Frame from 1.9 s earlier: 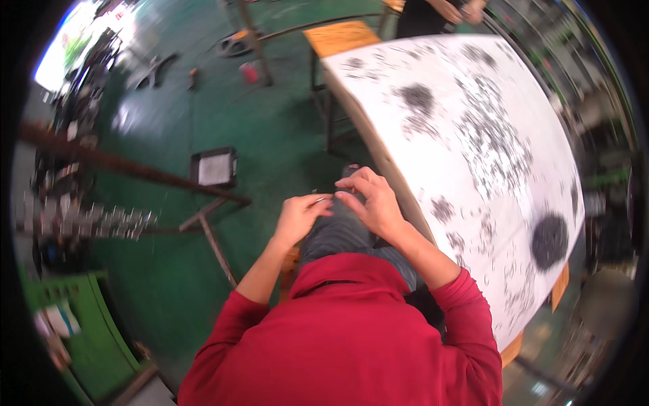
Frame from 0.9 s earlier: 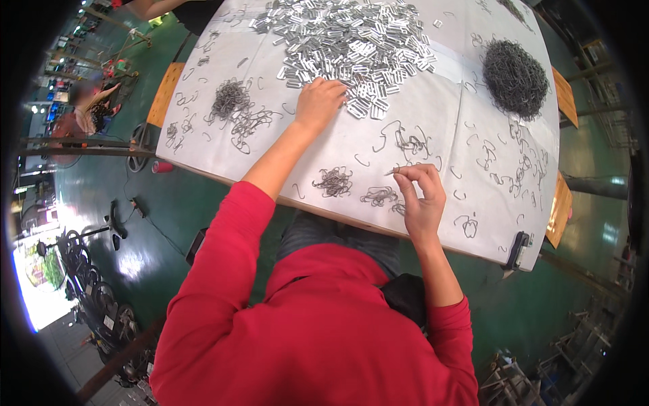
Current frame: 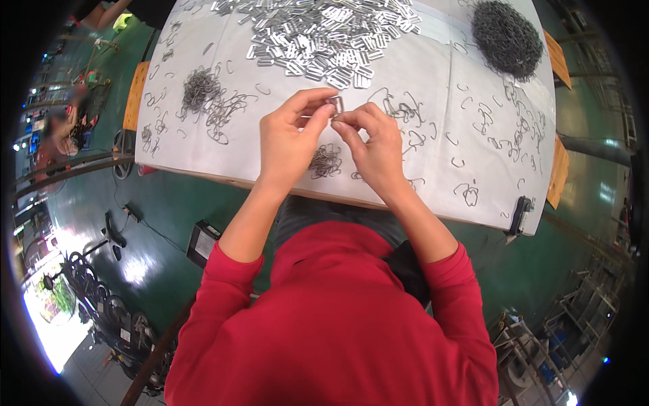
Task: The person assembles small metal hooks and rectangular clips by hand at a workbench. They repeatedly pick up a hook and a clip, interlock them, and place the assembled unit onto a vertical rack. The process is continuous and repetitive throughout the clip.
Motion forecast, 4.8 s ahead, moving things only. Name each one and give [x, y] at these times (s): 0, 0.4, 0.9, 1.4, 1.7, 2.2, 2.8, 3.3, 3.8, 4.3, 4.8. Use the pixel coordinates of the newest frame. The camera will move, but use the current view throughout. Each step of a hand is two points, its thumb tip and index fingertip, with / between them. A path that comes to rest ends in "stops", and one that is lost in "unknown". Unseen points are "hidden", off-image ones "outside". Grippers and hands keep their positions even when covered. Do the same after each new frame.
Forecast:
chain of metal clips and hooks: [337, 110] [297, 89] [297, 107] [307, 118] [317, 120] [303, 121] [263, 131] [276, 130] [288, 130] [350, 133] [378, 135]
rectangular metal clip: [337, 105] [296, 88] [295, 105] [306, 116] [316, 119] [302, 119] [263, 131] [275, 129] [287, 129] [349, 133] [377, 135]
left hand: [329, 109]/[333, 92] [289, 92]/[290, 79] [288, 109]/[288, 95] [299, 121]/[298, 106] [308, 123]/[307, 109] [292, 122]/[290, 109] [255, 136]/[251, 124] [267, 135]/[262, 121] [280, 135]/[275, 121] [341, 136]/[342, 124] [367, 140]/[366, 117]
right hand: [336, 127]/[338, 123] [433, 111]/[432, 109] [404, 109]/[407, 104] [418, 132]/[418, 129] [410, 156]/[412, 154] [379, 122]/[384, 118] [339, 143]/[346, 138] [413, 148]/[416, 147] [385, 132]/[386, 131] [390, 136]/[394, 134] [390, 127]/[400, 113]

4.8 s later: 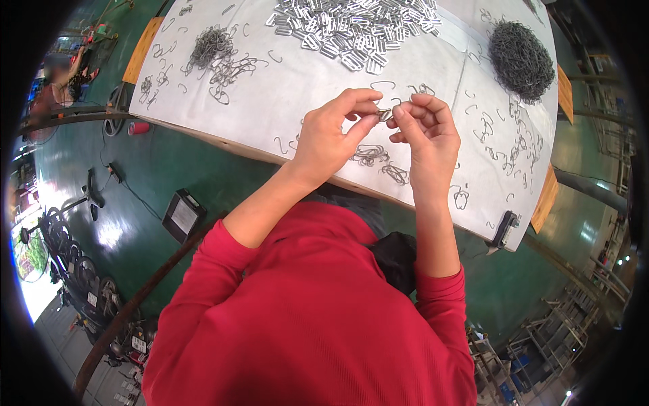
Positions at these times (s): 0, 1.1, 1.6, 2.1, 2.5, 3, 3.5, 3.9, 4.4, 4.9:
chain of metal clips and hooks: [385, 116] [403, 121] [377, 93] [342, 73] [336, 63] [336, 73] [368, 87] [384, 100] [402, 102] [427, 99]
rectangular metal clip: [384, 116] [404, 119] [375, 100] [344, 83] hidden hidden hidden hidden hidden hidden
rectangular metal clip: hidden [402, 89] [381, 80] [340, 60] [334, 59] [332, 67] [365, 84] [383, 100] hidden hidden
small wire hook: [396, 104] [411, 111] hidden hidden hidden hidden hidden hidden hidden hidden
small wire hook: hidden hidden hidden hidden hidden hidden hidden [412, 95] [423, 85] [455, 89]
left hand: [374, 118]/[377, 96] [401, 87]/[399, 85] [372, 82]/[371, 73] [332, 62]/[329, 55] [326, 61]/[324, 56] [325, 71]/[323, 64] [359, 87]/[362, 81] [374, 104]/[379, 88] [371, 86]/[373, 62] [354, 68]/[354, 57]
right hand: [399, 109]/[411, 100] [410, 121]/[428, 121] [376, 112]/[396, 100] [390, 127]/[393, 117] [433, 108]/[431, 105] [406, 102]/[406, 98] [424, 118]/[423, 124] [423, 109]/[419, 114] [429, 99]/[427, 95] [446, 99]/[447, 95]

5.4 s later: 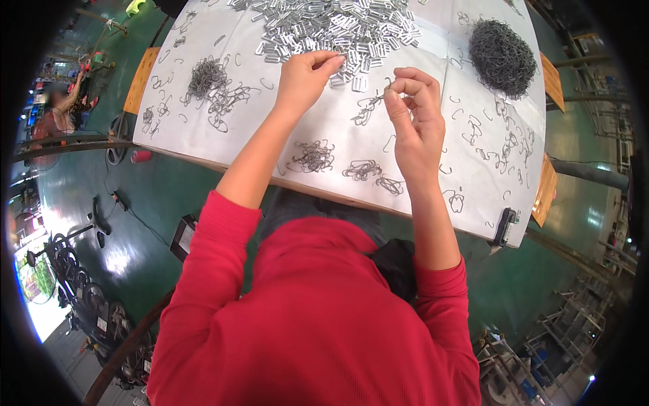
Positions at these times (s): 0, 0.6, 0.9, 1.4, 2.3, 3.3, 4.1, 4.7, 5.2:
chain of metal clips and hooks: [373, 103] [363, 95] [304, 74] [232, 93] [260, 86] [265, 85] [323, 90] [384, 82] [405, 79]
rectangular metal clip: [342, 59] [372, 68] [285, 41] [207, 73] [226, 67] [238, 62] [310, 63] [383, 83] hidden
small wire hook: hidden hidden hidden hidden hidden hidden hidden [396, 60] [440, 55]
left hand: [342, 61]/[340, 60] [361, 70]/[362, 61] [271, 49]/[279, 38] [188, 79]/[193, 68] [207, 73]/[215, 63] [221, 67]/[229, 58] [301, 68]/[308, 56] [373, 90]/[371, 54] [342, 84]/[343, 76]
right hand: [386, 93]/[387, 92] [395, 93]/[404, 83] [406, 121]/[408, 121] [328, 146]/[330, 142] [410, 122]/[412, 117] [338, 147]/[341, 142] [415, 132]/[417, 132] [403, 69]/[423, 59] [439, 70]/[469, 67]

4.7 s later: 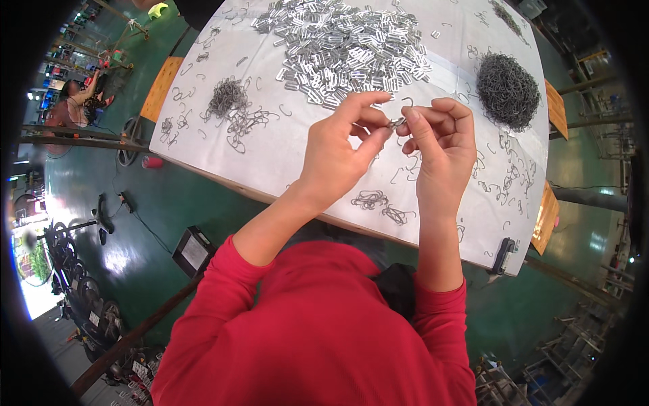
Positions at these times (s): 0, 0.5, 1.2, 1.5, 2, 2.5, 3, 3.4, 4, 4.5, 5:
chain of metal clips and hooks: [396, 124] [414, 123] [408, 126] [415, 111] [375, 80] [361, 97] [377, 127] [394, 119] [420, 107] [420, 121] [427, 137]
rectangular metal clip: hidden hidden [427, 91] [413, 66] [360, 47] [339, 54] [367, 74] [411, 88] hidden hidden hidden
small wire hook: [408, 104] [446, 102] [421, 104] hidden hidden hidden hidden hidden hidden hidden hidden
small wire hook: hidden hidden hidden hidden hidden hidden [459, 146] [449, 90] [482, 59] [478, 57] [465, 73]
left hand: [385, 130]/[386, 96] [356, 116]/[357, 108] [425, 90]/[423, 84] [407, 70]/[408, 59] [344, 44]/[346, 30] [321, 53]/[324, 35] [358, 78]/[362, 63] [397, 99]/[403, 78] [352, 83]/[351, 77] [374, 122]/[372, 114] [421, 32]/[424, 24]
right hand: [413, 113]/[432, 104] [444, 117]/[472, 113] [421, 112]/[444, 109] [450, 116]/[454, 114] [483, 148]/[483, 146] [482, 153]/[484, 155] [459, 150]/[462, 150] [455, 110]/[464, 87] [475, 84]/[509, 83] [469, 88]/[507, 84] [459, 98]/[489, 94]

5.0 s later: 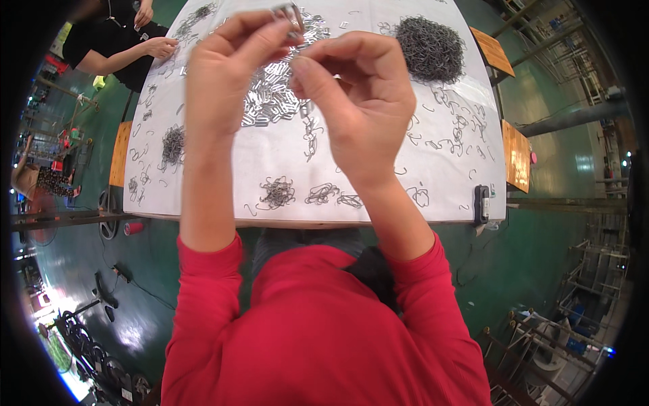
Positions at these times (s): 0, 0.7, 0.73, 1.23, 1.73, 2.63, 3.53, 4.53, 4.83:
chain of metal clips and hooks: [306, 112] [274, 31] [273, 31] [138, 163] [102, 240] [190, 253] [209, 249] [240, 249] [241, 246]
rectangular metal clip: [289, 19] [266, 16] [266, 16] [87, 145] [40, 250] [155, 267] [205, 252] [240, 245] hidden
small wire hook: [296, 46] [278, 37] [275, 37] hidden hidden hidden hidden hidden hidden
small wire hook: hidden hidden hidden hidden hidden hidden [232, 137] [236, 247] [239, 239]
left hand: [277, 32]/[283, 24] [238, 21]/[246, 12] [235, 21]/[244, 12] unknown
right hand: [299, 67]/[329, 49] [282, 46]/[308, 36] [280, 47]/[305, 37] [373, 60]/[374, 55] [371, 132]/[370, 130] [335, 157]/[337, 154] [233, 136]/[238, 130] [235, 245]/[239, 246] [241, 240]/[242, 238]

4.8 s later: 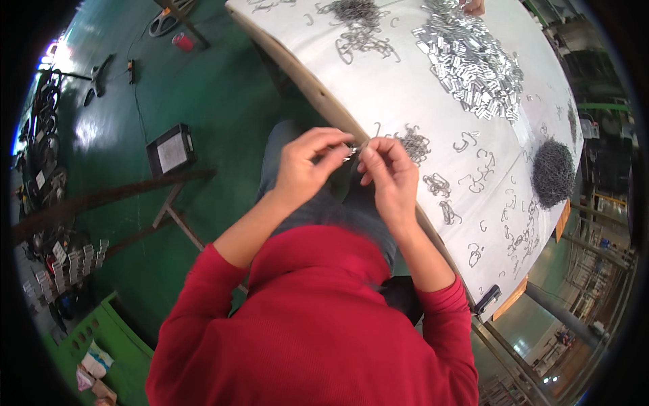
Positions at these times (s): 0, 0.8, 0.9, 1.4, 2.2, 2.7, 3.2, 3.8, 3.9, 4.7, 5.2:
chain of metal clips and hooks: [352, 152] [373, 158] [372, 156] [373, 146] [354, 138] [348, 136] [346, 139] [355, 142] [358, 143] [366, 158] [358, 149]
rectangular metal clip: hidden [435, 77] [421, 79] [376, 135] [354, 137] [348, 135] [346, 138] [355, 142] [359, 144] hidden hidden
rectangular metal clip: hidden hidden [433, 76] [433, 76] [433, 76] [433, 76] [433, 76] [433, 76] [433, 76] [395, 94] [360, 114]
small wire hook: hidden hidden hidden hidden hidden hidden [377, 53] [372, 138] [369, 137] hidden hidden
left hand: [342, 143]/[345, 133] [427, 81]/[430, 75] [415, 88]/[416, 81] [368, 139]/[368, 136] [347, 144]/[348, 136] [339, 142]/[341, 133] [338, 145]/[341, 137] [347, 150]/[350, 141] [351, 151]/[354, 142] [425, 79]/[423, 75] [352, 115]/[351, 113]
right hand: [367, 149]/[363, 148] [377, 164]/[379, 160] [375, 163]/[378, 159] [371, 154]/[373, 153] [378, 81]/[387, 65] [371, 100]/[375, 79] [380, 53]/[384, 50] [377, 135]/[374, 137] [372, 145]/[371, 146] [368, 167]/[372, 163] [362, 153]/[366, 149]

